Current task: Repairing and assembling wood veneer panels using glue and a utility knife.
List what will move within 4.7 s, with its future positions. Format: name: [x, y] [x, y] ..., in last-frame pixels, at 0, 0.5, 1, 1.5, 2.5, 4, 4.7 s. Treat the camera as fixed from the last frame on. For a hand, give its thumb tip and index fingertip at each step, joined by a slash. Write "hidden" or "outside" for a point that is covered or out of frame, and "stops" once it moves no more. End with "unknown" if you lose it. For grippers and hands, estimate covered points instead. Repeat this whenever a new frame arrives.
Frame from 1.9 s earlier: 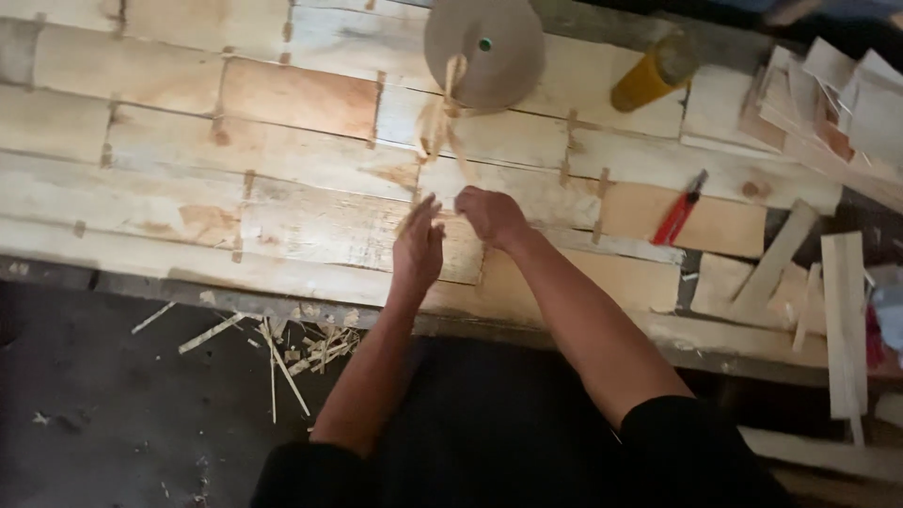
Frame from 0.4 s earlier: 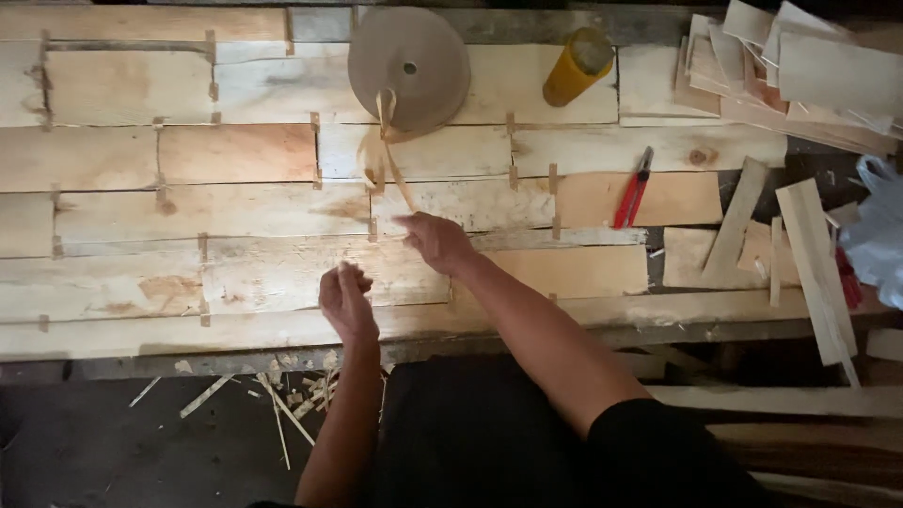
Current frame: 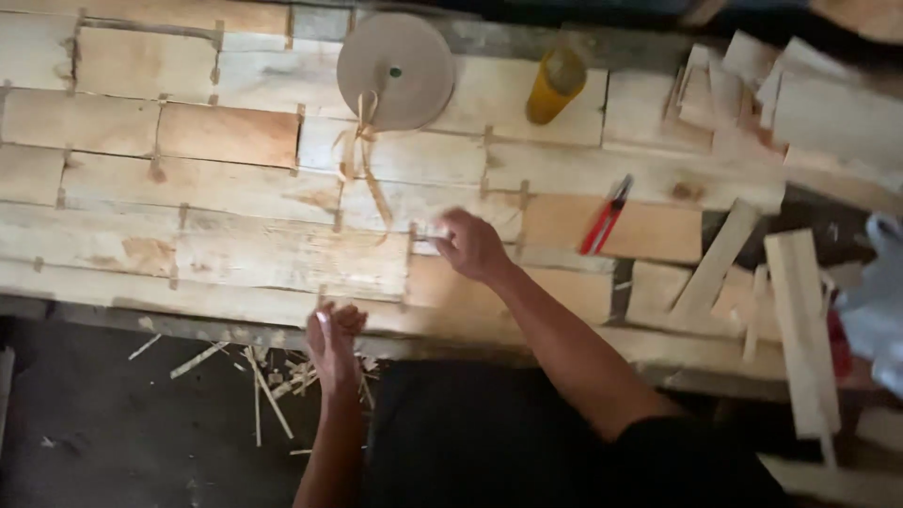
short strip of brown paper tape: hidden hidden [482, 314] [484, 313] [492, 305] [499, 316] [503, 313]
left hand: [321, 310]/[335, 301] [439, 350]/[483, 322] [442, 299]/[452, 291] [477, 305]/[479, 317] [492, 320]/[482, 305] [406, 321]/[409, 321] [388, 319]/[385, 311]
right hand: [433, 241]/[436, 225] [481, 336]/[479, 352] [506, 309]/[505, 313] [490, 312]/[496, 312] [491, 325]/[499, 329] [497, 298]/[494, 295] [505, 289]/[505, 294]

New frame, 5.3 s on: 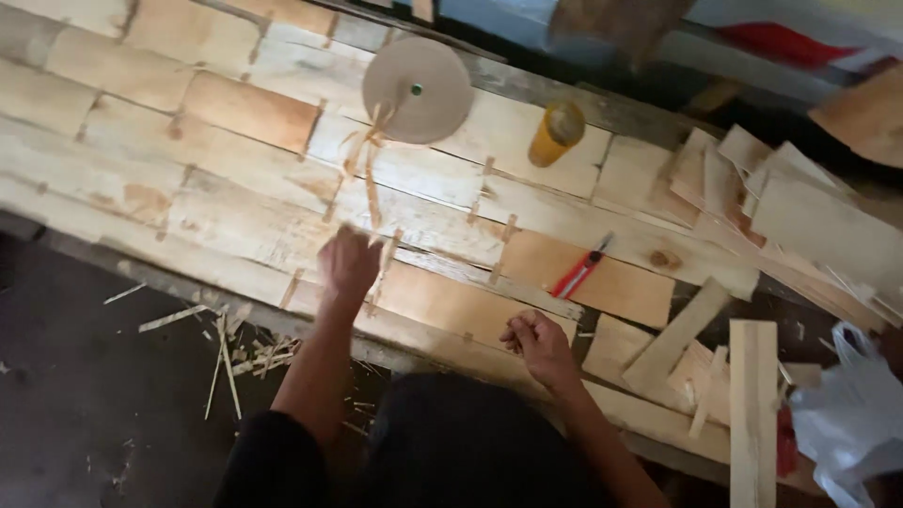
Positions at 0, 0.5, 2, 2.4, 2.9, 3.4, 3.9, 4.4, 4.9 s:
yellow cup with sponge: [556, 133] [556, 133] [432, 192] [423, 200] stops
short strip of brown paper tape: [508, 340] hidden [519, 307] [516, 301] [496, 299] [487, 291] [462, 266] [426, 234] [432, 222]
left hand: [381, 245]/[364, 246] [553, 162]/[515, 87] [455, 219]/[396, 162] [449, 228]/[386, 180] [481, 296]/[469, 273] [482, 286]/[483, 287] [434, 258]/[435, 261] [370, 239]/[368, 226] [433, 216]/[412, 181]
right hand: [515, 322]/[509, 328] [555, 330]/[544, 333] [521, 310]/[519, 314] [517, 306]/[515, 309] [500, 304]/[499, 307] [497, 306]/[497, 311] [491, 281]/[491, 282] [445, 216]/[445, 215] [436, 199]/[435, 191]

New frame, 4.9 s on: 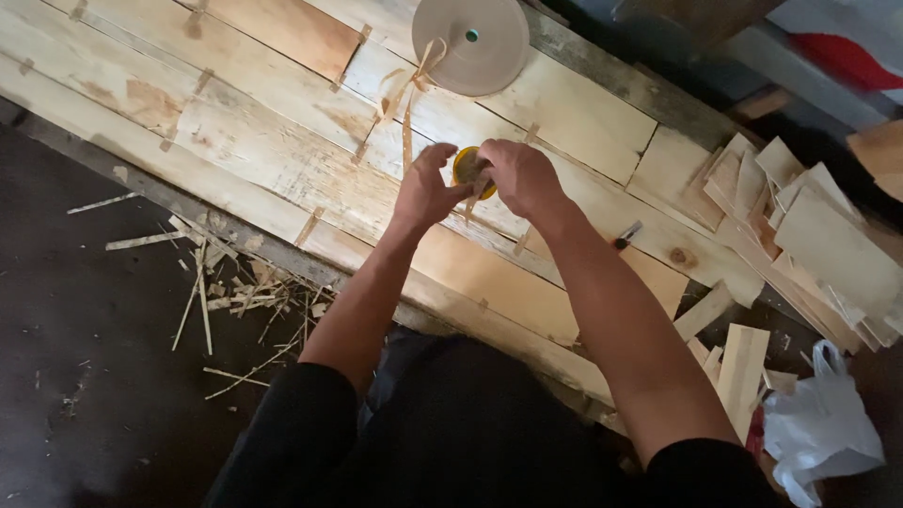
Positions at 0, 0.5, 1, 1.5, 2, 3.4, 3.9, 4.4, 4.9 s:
short strip of brown paper tape: [476, 196] [478, 186] [481, 186] [476, 177] [472, 209] [476, 178] [484, 181] [479, 216] [483, 179]
left hand: [474, 189]/[458, 147] [470, 205]/[466, 200] [477, 208]/[478, 217] [474, 200]/[477, 215] [467, 233]/[468, 247] [472, 204]/[469, 216] [483, 199]/[479, 214] [477, 224]/[476, 237] [478, 202]/[478, 211]
right hand: [485, 172]/[484, 163] [490, 164]/[488, 161] [491, 157]/[491, 153] [472, 187]/[492, 148] [477, 173]/[495, 151] [519, 145]/[502, 148] [477, 183]/[496, 164] [513, 152]/[501, 156] [539, 160]/[508, 157]

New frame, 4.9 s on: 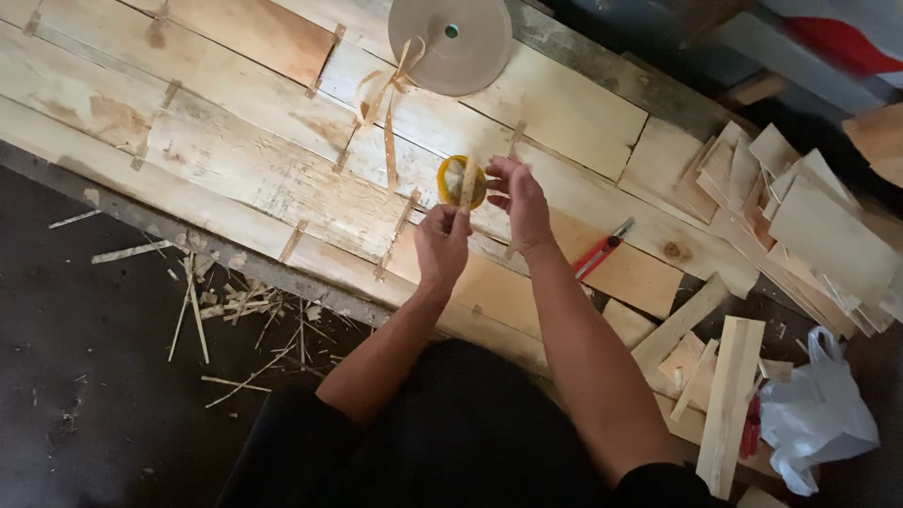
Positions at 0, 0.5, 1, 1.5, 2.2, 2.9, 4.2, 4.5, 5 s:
red utility knife: [601, 250] [601, 250] [601, 250] [601, 250] [601, 250] [601, 250] [642, 271] [688, 266] [696, 262]
short strip of brown paper tape: [468, 186] [461, 204] [455, 219] [455, 238] [525, 280] [617, 298] [588, 218] [581, 119] [592, 128]
left hand: [464, 209]/[465, 218] [460, 212]/[459, 230] [446, 249]/[449, 252] [449, 261]/[451, 266] [512, 305]/[508, 308] [588, 319]/[550, 255] [592, 234]/[587, 226] [600, 174]/[591, 131] [612, 178]/[598, 125]
right hand: [525, 165]/[493, 161] [460, 186]/[481, 168] [481, 202]/[467, 206] [469, 228]/[471, 216] [540, 276]/[543, 253] [626, 312]/[631, 307] [638, 269]/[654, 269] [669, 274]/[699, 271] [580, 233]/[615, 201]

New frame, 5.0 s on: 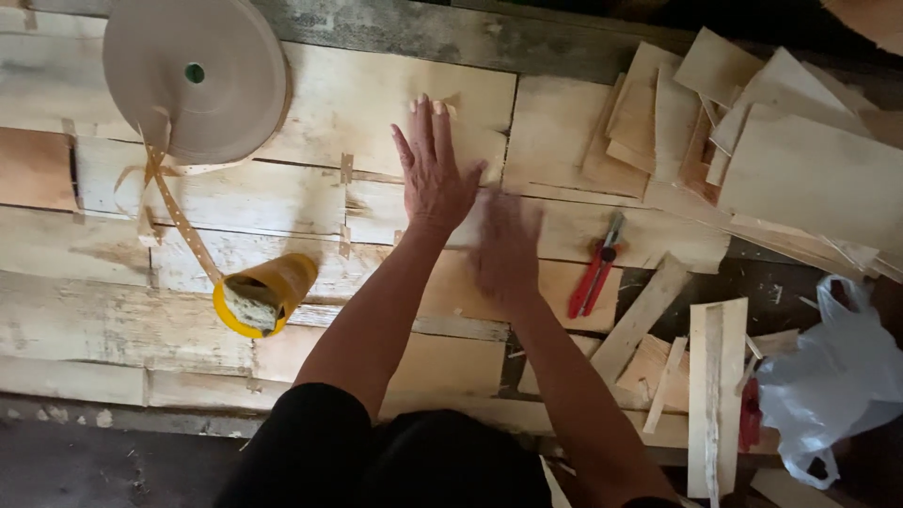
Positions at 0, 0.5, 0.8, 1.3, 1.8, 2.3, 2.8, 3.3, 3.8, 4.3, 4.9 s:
red utility knife: [595, 270] [595, 270] [595, 270] [595, 270] [603, 266] [571, 249] [551, 199] [548, 199] [545, 198] [544, 197] [601, 254]
short strip of brown paper tape: [435, 107] [437, 107] [441, 111] [442, 109] stops
left hand: [485, 163]/[438, 103] [464, 155]/[439, 104] [463, 153]/[441, 104] [463, 154]/[442, 107] [508, 181]/[446, 105] stops
right hand: [464, 244]/[496, 194] [464, 244]/[489, 192] [495, 213]/[536, 165] [484, 213]/[511, 164] [587, 280]/[631, 271] [571, 266]/[578, 240] [555, 225]/[565, 191] [551, 222]/[559, 192] [549, 223]/[558, 190] [547, 223]/[554, 188] [597, 260]/[599, 255]

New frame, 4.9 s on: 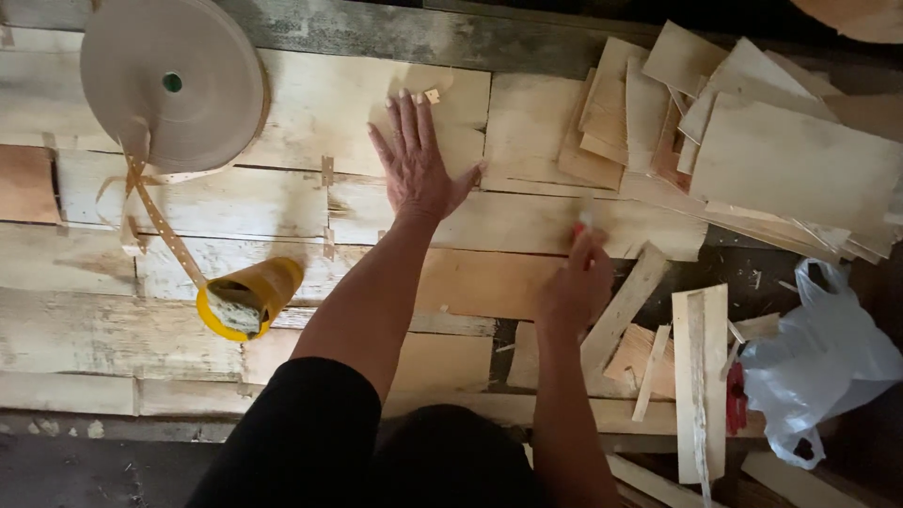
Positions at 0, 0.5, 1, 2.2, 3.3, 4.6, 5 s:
short strip of brown paper tape: [425, 96] [422, 94] [410, 99] [403, 96] [389, 98] [488, 208] [493, 201]
left hand: [485, 165]/[416, 95] [467, 153]/[415, 95] [425, 147]/[402, 97] [436, 135]/[395, 95] [420, 134]/[387, 98] [487, 218]/[488, 212] [491, 209]/[474, 185]
right hand: [578, 244]/[580, 240] [464, 254]/[487, 209] [468, 217]/[479, 173] [485, 208]/[519, 159] [444, 253]/[461, 210] [499, 202]/[511, 162] [500, 186]/[516, 159]

